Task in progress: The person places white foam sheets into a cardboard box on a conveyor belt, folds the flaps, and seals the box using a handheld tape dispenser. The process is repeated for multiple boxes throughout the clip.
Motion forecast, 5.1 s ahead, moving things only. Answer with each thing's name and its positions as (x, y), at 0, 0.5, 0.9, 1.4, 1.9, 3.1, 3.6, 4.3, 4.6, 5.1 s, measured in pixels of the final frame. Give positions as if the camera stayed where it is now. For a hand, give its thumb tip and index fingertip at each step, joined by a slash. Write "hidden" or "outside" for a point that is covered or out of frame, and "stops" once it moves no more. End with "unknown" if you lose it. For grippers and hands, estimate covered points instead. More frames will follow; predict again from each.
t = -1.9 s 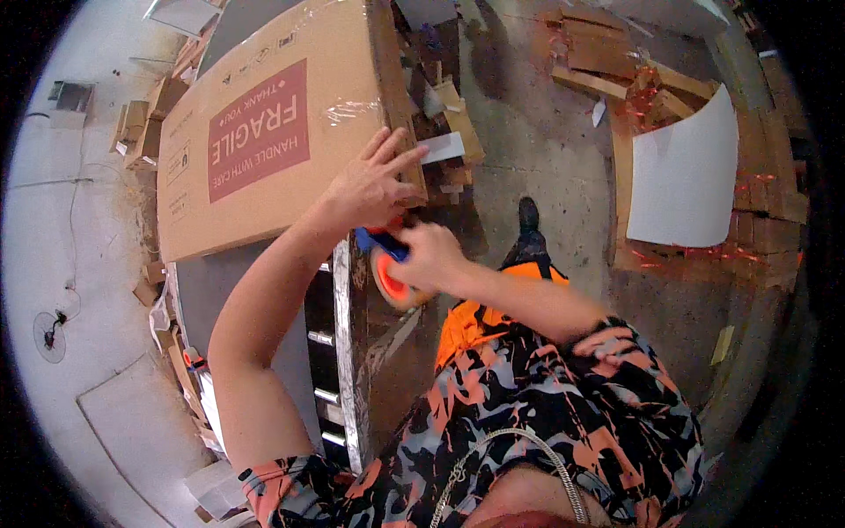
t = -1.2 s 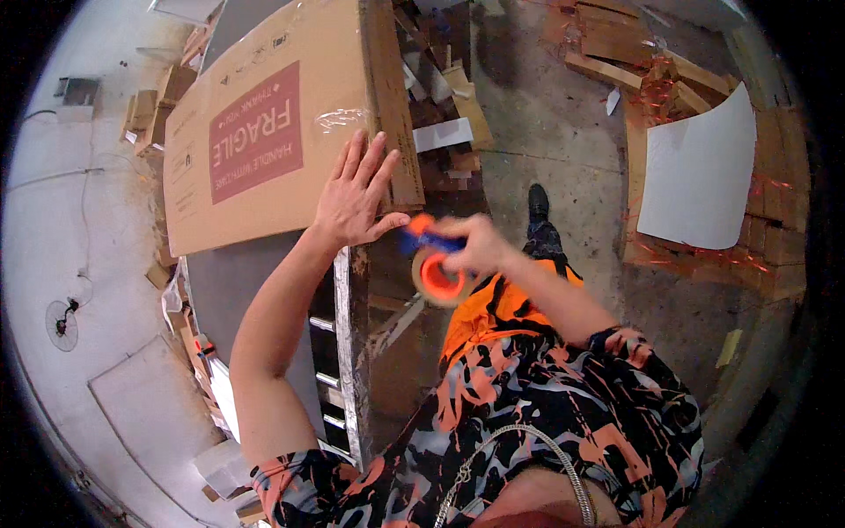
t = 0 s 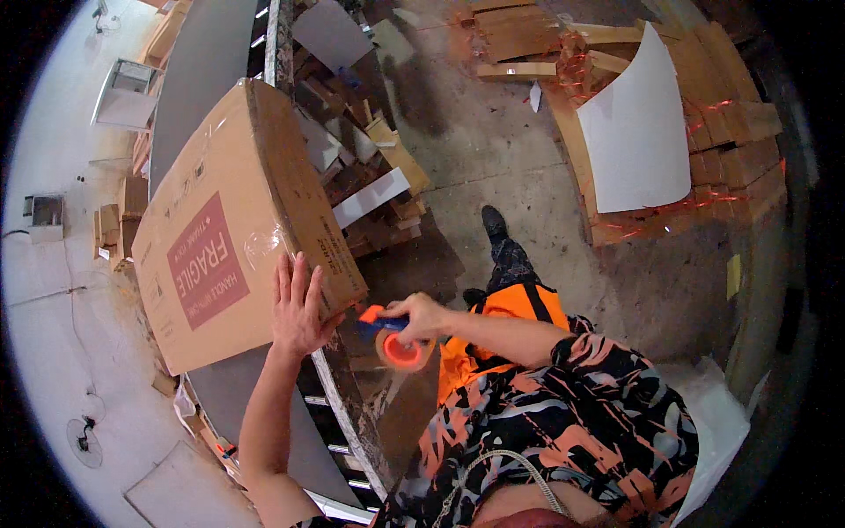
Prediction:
large cardboard box with red FRAGILE label: (230, 222) (230, 222) (230, 222) (208, 232) (212, 232) (213, 275) (237, 297) (205, 275) (223, 308) (242, 365)
blue and orange tape dispenser: (397, 337) (420, 281) (422, 132) (364, 112) (431, 162) (300, 160) (315, 414) (196, 346) stops
left hand: (338, 314)/(319, 266) (349, 320)/(324, 267) (296, 111)/(287, 79) (337, 133)/(319, 129) (335, 130)/(321, 133) (318, 324)/(312, 326) (309, 484)/(310, 503) (259, 374)/(259, 382) (265, 420)/(264, 428) (265, 441)/(272, 449)
right hand: (400, 341)/(379, 316) (428, 292)/(401, 268) (425, 122)/(412, 106) (355, 91)/(337, 94) (417, 135)/(389, 151) (300, 138)/(282, 162) (282, 391)/(274, 399) (189, 173)/(185, 145) (217, 193)/(210, 169) (293, 186)/(290, 180)

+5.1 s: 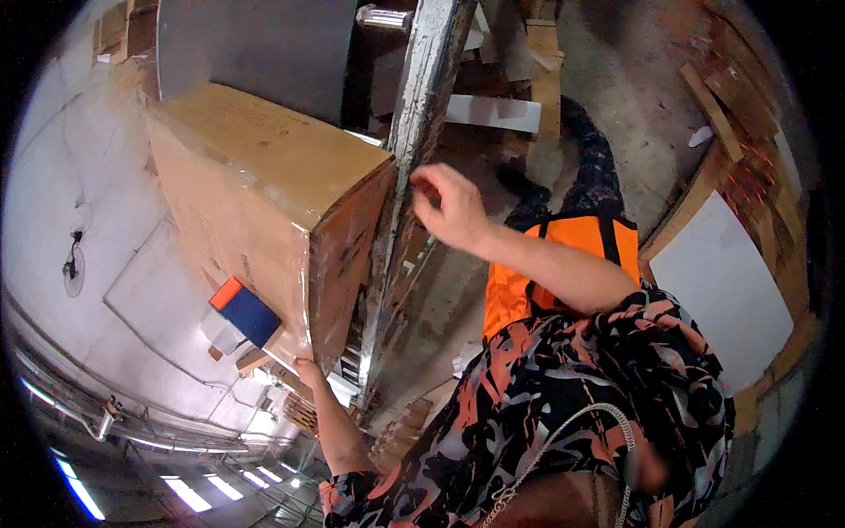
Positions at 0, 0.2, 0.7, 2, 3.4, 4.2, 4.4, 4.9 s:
large cardboard box with red FRAGILE label: (261, 231) (263, 230) (266, 225) (273, 256) (262, 260) stops
left hand: (295, 357)/(296, 355) (297, 357)/(297, 356) (300, 358)/(302, 358) (308, 322)/(310, 340) (280, 312)/(286, 328) (276, 306)/(252, 329) (271, 296)/(242, 307) (267, 289)/(254, 306)
right hand: (420, 194)/(417, 179) (411, 163)/(407, 152) (397, 193)/(395, 161) (293, 168)/(277, 150) (246, 172)/(239, 159) (253, 177)/(242, 171) (254, 187)/(244, 184) (256, 202)/(245, 199)

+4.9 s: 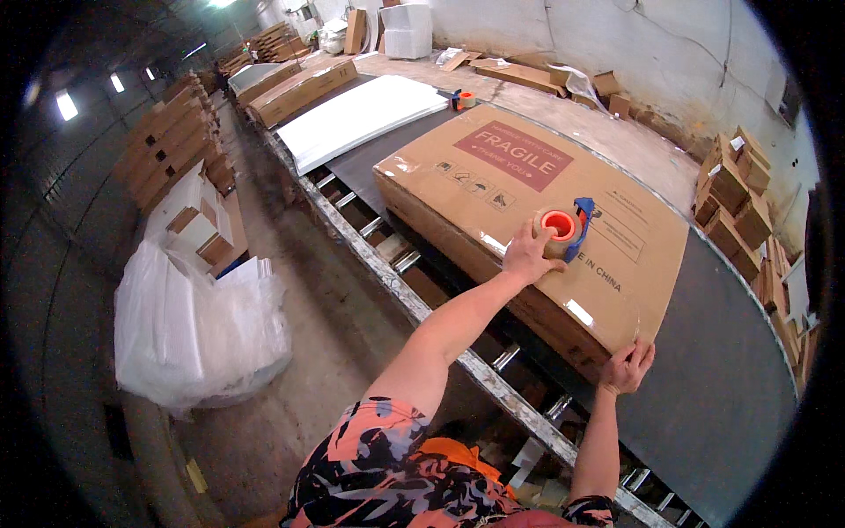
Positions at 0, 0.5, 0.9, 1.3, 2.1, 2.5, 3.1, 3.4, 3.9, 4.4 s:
blue and orange tape dispenser: (562, 230) (550, 227) (540, 222) (547, 218) (576, 505) (562, 497) (551, 493) (545, 490) (525, 481) (451, 493)
left hand: (562, 268)/(552, 230) (549, 260)/(539, 229) (538, 253)/(531, 217) (539, 237)/(520, 201) (527, 489)/(548, 476) (515, 484)/(532, 468) (507, 483)/(524, 470) (504, 490)/(521, 477) (449, 440)/(454, 428) outside
right hand: (635, 347)/(642, 338) (627, 343)/(635, 334) (604, 331)/(614, 329) (598, 381)/(596, 377) (557, 491)/(574, 480) (543, 486)/(559, 477) (535, 481)/(542, 475) (529, 476)/(531, 470) (518, 485)/(523, 478) (462, 495)/(463, 483)

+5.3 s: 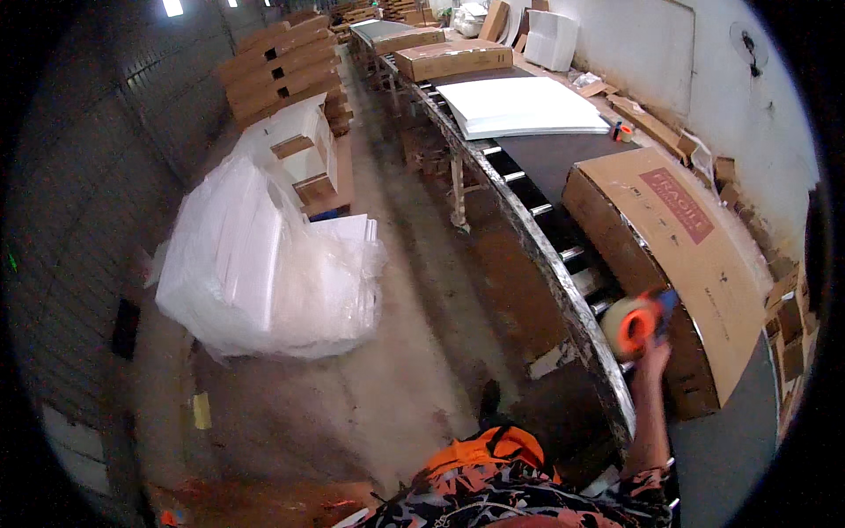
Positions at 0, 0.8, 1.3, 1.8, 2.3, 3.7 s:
blue and orange tape dispenser: (638, 323) (692, 274) (688, 263) (695, 266) (696, 274) (680, 442)
left hand: (358, 425)/(358, 427) (353, 302)/(346, 310) (459, 246)/(454, 243) (693, 287)/(715, 282) (593, 224)/(606, 228) (408, 300)/(405, 301)
right hand: (644, 329)/(645, 322) (695, 281)/(699, 279) (697, 268)/(695, 269) (707, 260)/(702, 265) (705, 271)/(699, 274) (683, 440)/(674, 455)

